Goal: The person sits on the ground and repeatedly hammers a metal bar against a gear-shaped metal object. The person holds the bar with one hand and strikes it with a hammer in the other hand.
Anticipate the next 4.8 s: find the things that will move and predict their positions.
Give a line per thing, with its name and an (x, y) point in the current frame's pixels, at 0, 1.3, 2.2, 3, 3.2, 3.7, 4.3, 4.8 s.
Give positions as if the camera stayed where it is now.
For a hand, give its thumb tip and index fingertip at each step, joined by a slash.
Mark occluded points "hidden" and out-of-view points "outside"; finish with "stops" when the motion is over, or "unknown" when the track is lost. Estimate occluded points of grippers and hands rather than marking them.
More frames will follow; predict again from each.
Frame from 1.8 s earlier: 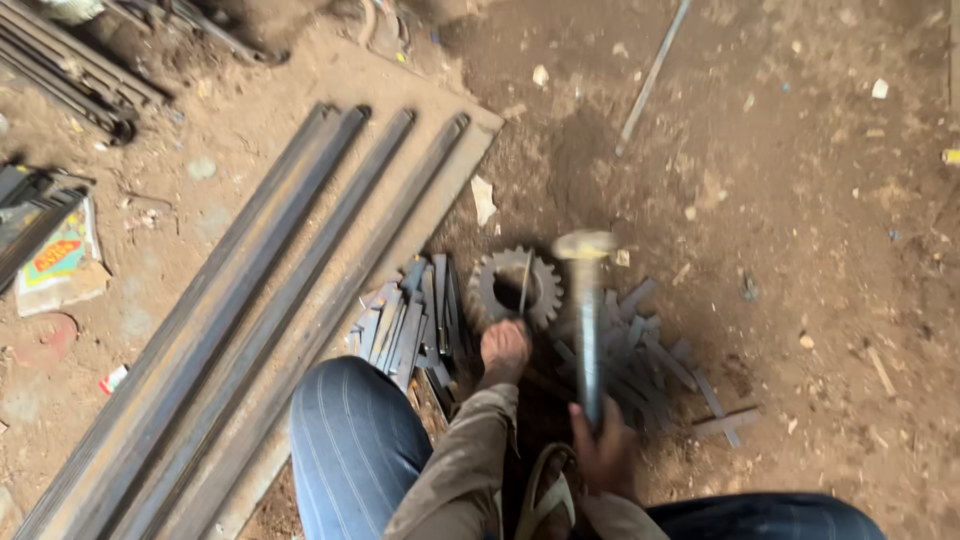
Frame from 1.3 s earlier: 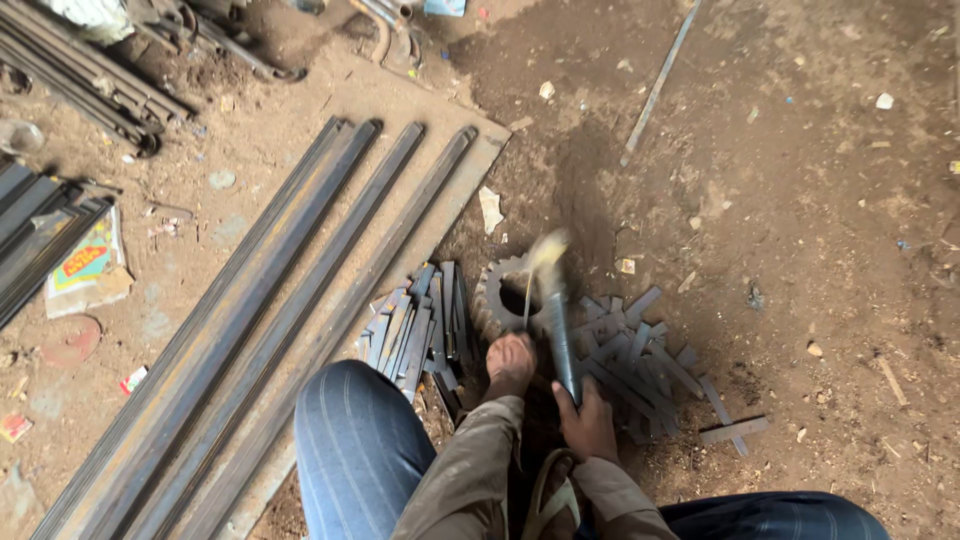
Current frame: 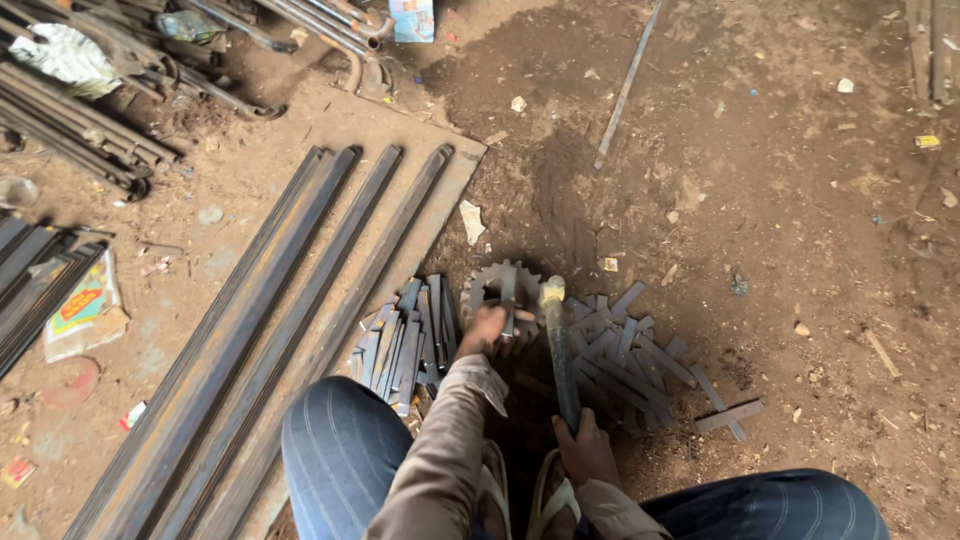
metal-handled ball-peen hammer: (559, 348) (709, 431) (562, 295) (557, 316) (526, 319) (563, 331) (559, 338) (527, 323)
short flat metal bar with yellow mark: (509, 299) (510, 296) (508, 294) (499, 309) (494, 311) (489, 302) (489, 310) (495, 313)
left hand: (510, 299)/(523, 305) (505, 326)/(500, 341) (504, 328)/(498, 334) (509, 328)/(484, 325) (503, 331)/(484, 328) (502, 332)/(478, 338) (486, 326)/(474, 346) (494, 330)/(484, 344)
right hand: (556, 417)/(571, 432) (581, 423)/(600, 400) (546, 363)/(567, 357) (549, 396)/(559, 387) (536, 389)/(553, 395) (559, 395)/(573, 409) (554, 402)/(568, 408) (532, 390)/(541, 381)

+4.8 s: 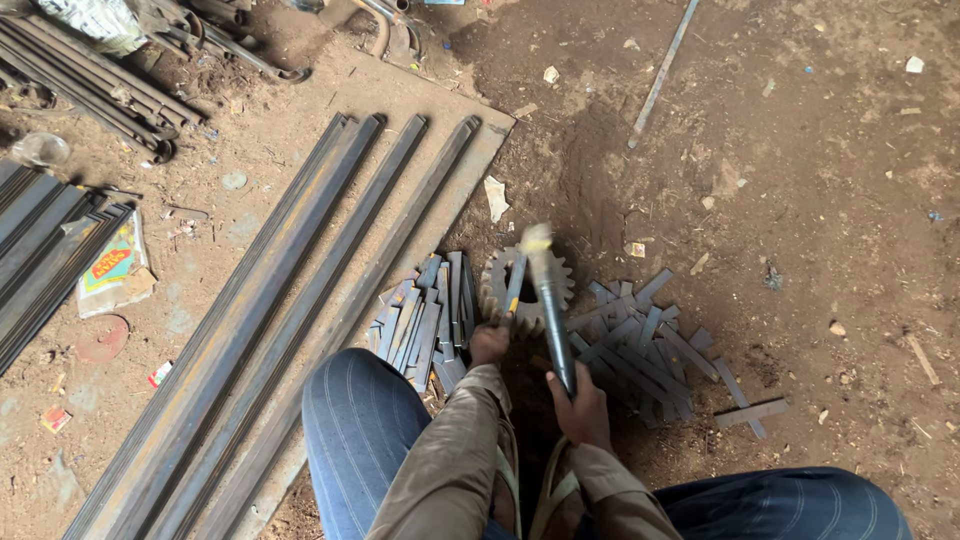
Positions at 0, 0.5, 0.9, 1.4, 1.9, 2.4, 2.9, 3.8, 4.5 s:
metal-handled ball-peen hammer: (549, 305) (582, 316) (580, 321) (637, 281) (571, 314) (574, 331) (590, 314) (571, 338) (626, 308)
short flat metal bar with yellow mark: (514, 291) (513, 279) (517, 283) (520, 276) (517, 268) (519, 276) (524, 276) (520, 274) (521, 283)
left hand: (514, 308)/(502, 321) (512, 310)/(499, 322) (512, 284)/(526, 311) (509, 312)/(503, 320) (498, 293)/(484, 297) (515, 269)/(522, 295) (514, 311)/(512, 319) (523, 272)/(528, 293) (508, 320)/(504, 328)
right hand: (550, 373)/(559, 364) (576, 379)/(581, 390) (570, 383)/(586, 391) (588, 374)/(598, 369) (566, 388)/(582, 397) (561, 404)/(578, 417) (568, 400)/(582, 398) (558, 411)/(575, 419) (573, 375)/(591, 372)

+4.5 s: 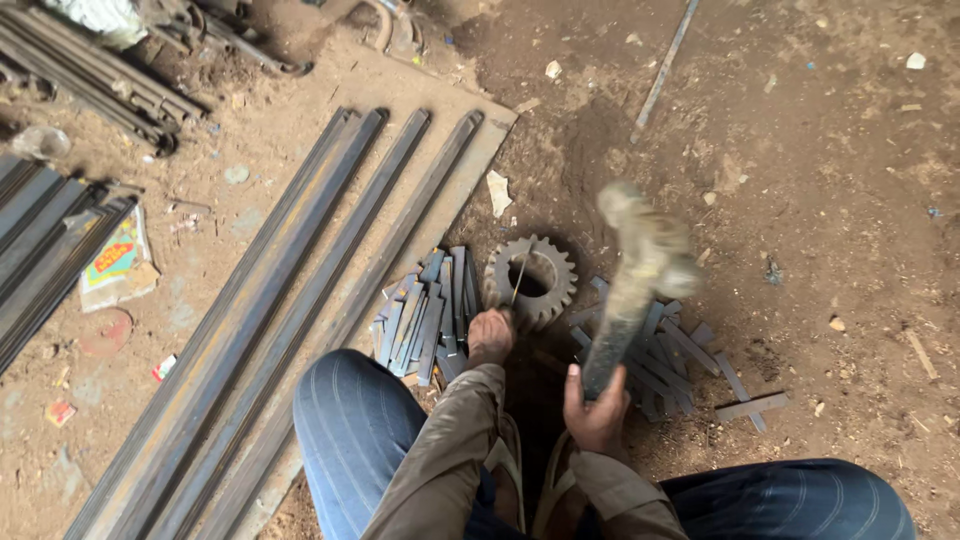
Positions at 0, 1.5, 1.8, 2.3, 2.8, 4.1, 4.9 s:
metal-handled ball-peen hammer: (626, 300) (580, 330) (578, 330) (587, 327) (580, 314) (578, 328) (579, 332)
short flat metal bar with yellow mark: (521, 274) (538, 269) (543, 271) (536, 272) (539, 269) (516, 262) (512, 268)
left hand: (507, 312)/(503, 320) (526, 256)/(553, 287) (534, 247)/(558, 284) (521, 294)/(509, 299) (526, 303)/(520, 310) (510, 259)/(523, 280) (503, 295)/(501, 301)
right hand: (572, 367)/(590, 364) (572, 398)/(582, 405) (570, 396)/(580, 406) (576, 401)/(584, 408) (577, 383)/(586, 398) (565, 394)/(581, 414) (564, 394)/(582, 403)

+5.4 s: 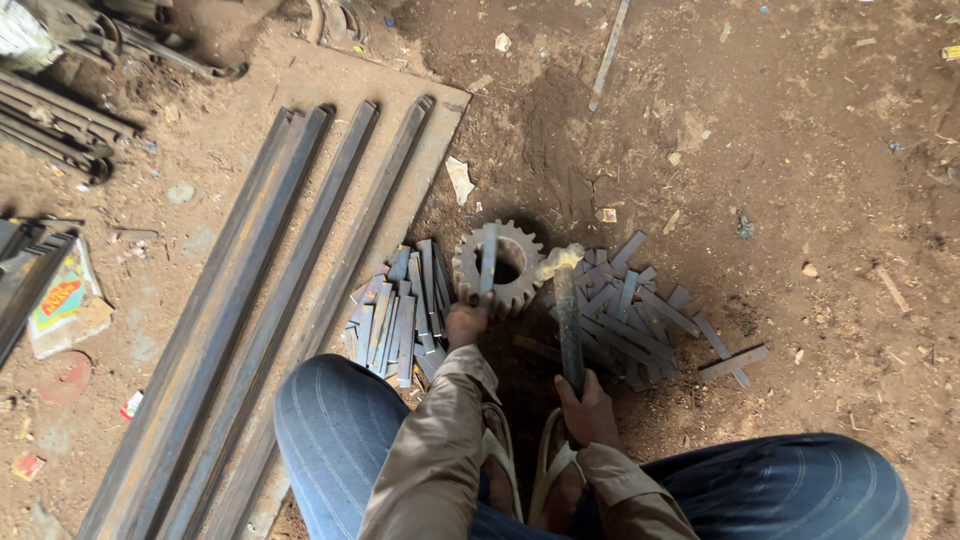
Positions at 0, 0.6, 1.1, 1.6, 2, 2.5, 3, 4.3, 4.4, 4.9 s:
metal-handled ball-peen hammer: (569, 315) (567, 312) (565, 314) (565, 316) (565, 317) (569, 304) (538, 301) (559, 305) (560, 308) (567, 304)
short flat metal bar with yellow mark: (487, 262) (476, 247) (497, 257) (497, 258) (503, 260) (497, 249) stops
left hand: (494, 292)/(474, 305) (454, 221)/(458, 236) (499, 281)/(493, 278) (485, 266)/(499, 264) (500, 261)/(516, 267) (493, 286)/(491, 297) (497, 294)/(493, 297) (495, 249)/(505, 270) (497, 249)/(507, 270) (490, 280)/(485, 287)
right hand: (559, 377)/(569, 382) (553, 372)/(561, 386) (553, 377)/(563, 383) (551, 381)/(564, 386) (552, 382)/(563, 389) (556, 384)/(570, 378) (540, 377)/(552, 366) (560, 379)/(579, 374) (560, 382)/(576, 379) (564, 381)/(574, 389)

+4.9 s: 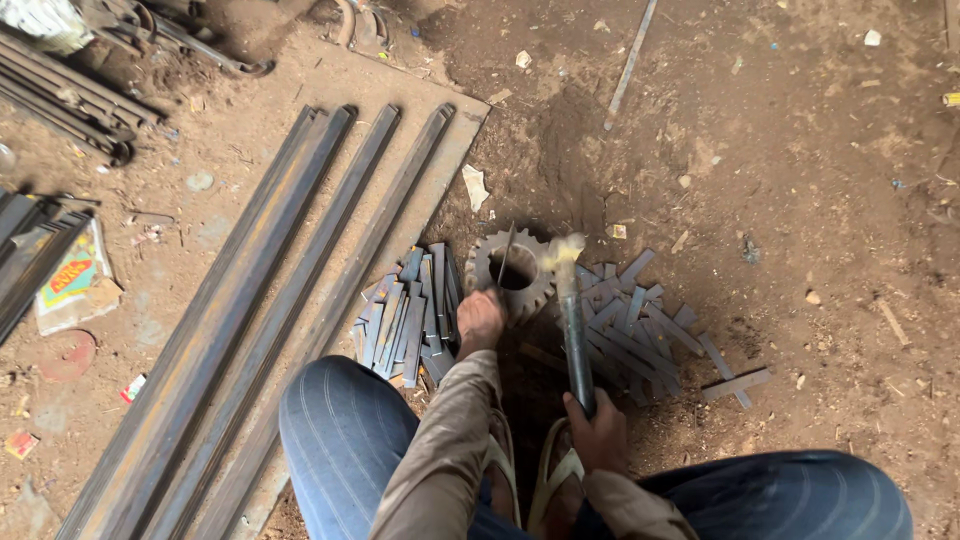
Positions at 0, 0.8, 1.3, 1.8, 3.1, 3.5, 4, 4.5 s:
metal-handled ball-peen hammer: (573, 318) (571, 323) (571, 328) (563, 327) (568, 330) (580, 322) (545, 313) (556, 323)
short flat metal bar with yellow mark: (506, 258) (510, 265) (517, 258) (508, 252) (511, 269) (509, 259) (510, 279) (516, 261)
left hand: (495, 290)/(490, 296) (509, 274)/(512, 289) (508, 264)/(518, 278) (507, 268)/(512, 275) (504, 264)/(529, 270) (495, 288)/(484, 296) (501, 308)/(495, 313) (509, 267)/(517, 284)
right hand: (567, 395)/(576, 404) (565, 392)/(586, 396) (562, 400)/(581, 407) (552, 403)/(570, 411) (556, 405)/(575, 413) (564, 389)/(571, 405) (548, 388)/(566, 398) (554, 394)/(572, 405)

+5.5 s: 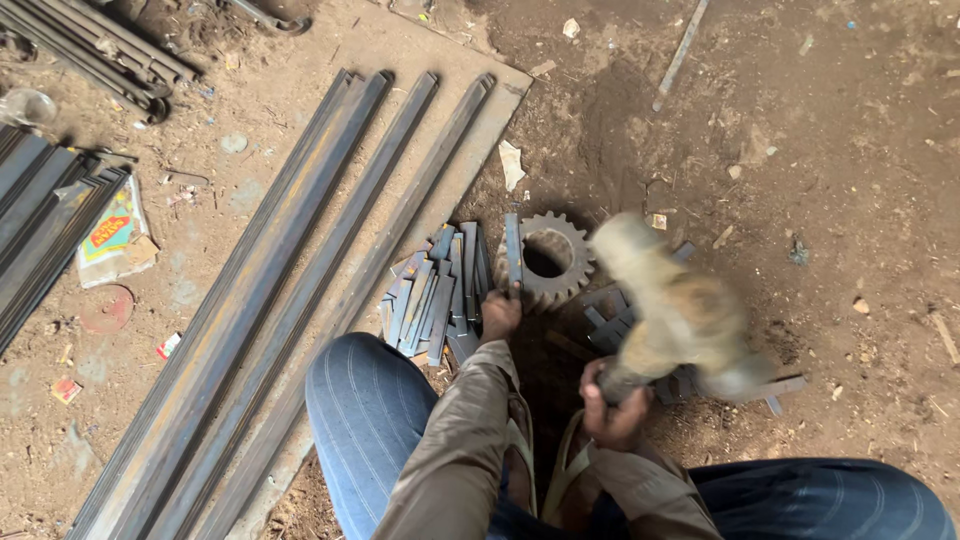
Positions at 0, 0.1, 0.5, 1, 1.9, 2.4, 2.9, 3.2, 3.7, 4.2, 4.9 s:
metal-handled ball-peen hammer: (655, 342) (582, 301) (613, 228) (578, 305) (588, 320) (590, 319) (586, 315) (589, 315) (595, 317) (619, 237) (587, 319)
left hand: (519, 275)/(508, 291) (520, 277)/(510, 291) (520, 284)/(506, 294) (520, 291)/(506, 301) (519, 255)/(523, 254) (504, 251)/(512, 258) (503, 242)/(527, 255) (511, 257)/(521, 274) (518, 272)/(502, 288) (514, 287)/(504, 304) (510, 281)/(500, 290)
right hand: (588, 387)/(595, 373) (576, 369)/(607, 353) (583, 335)/(602, 321) (577, 364)/(587, 364) (583, 393)/(597, 399) (584, 397)/(599, 398) (580, 396)/(596, 399) (582, 387)/(593, 395) (578, 385)/(589, 374) (584, 342)/(597, 324) (589, 393)/(604, 396)

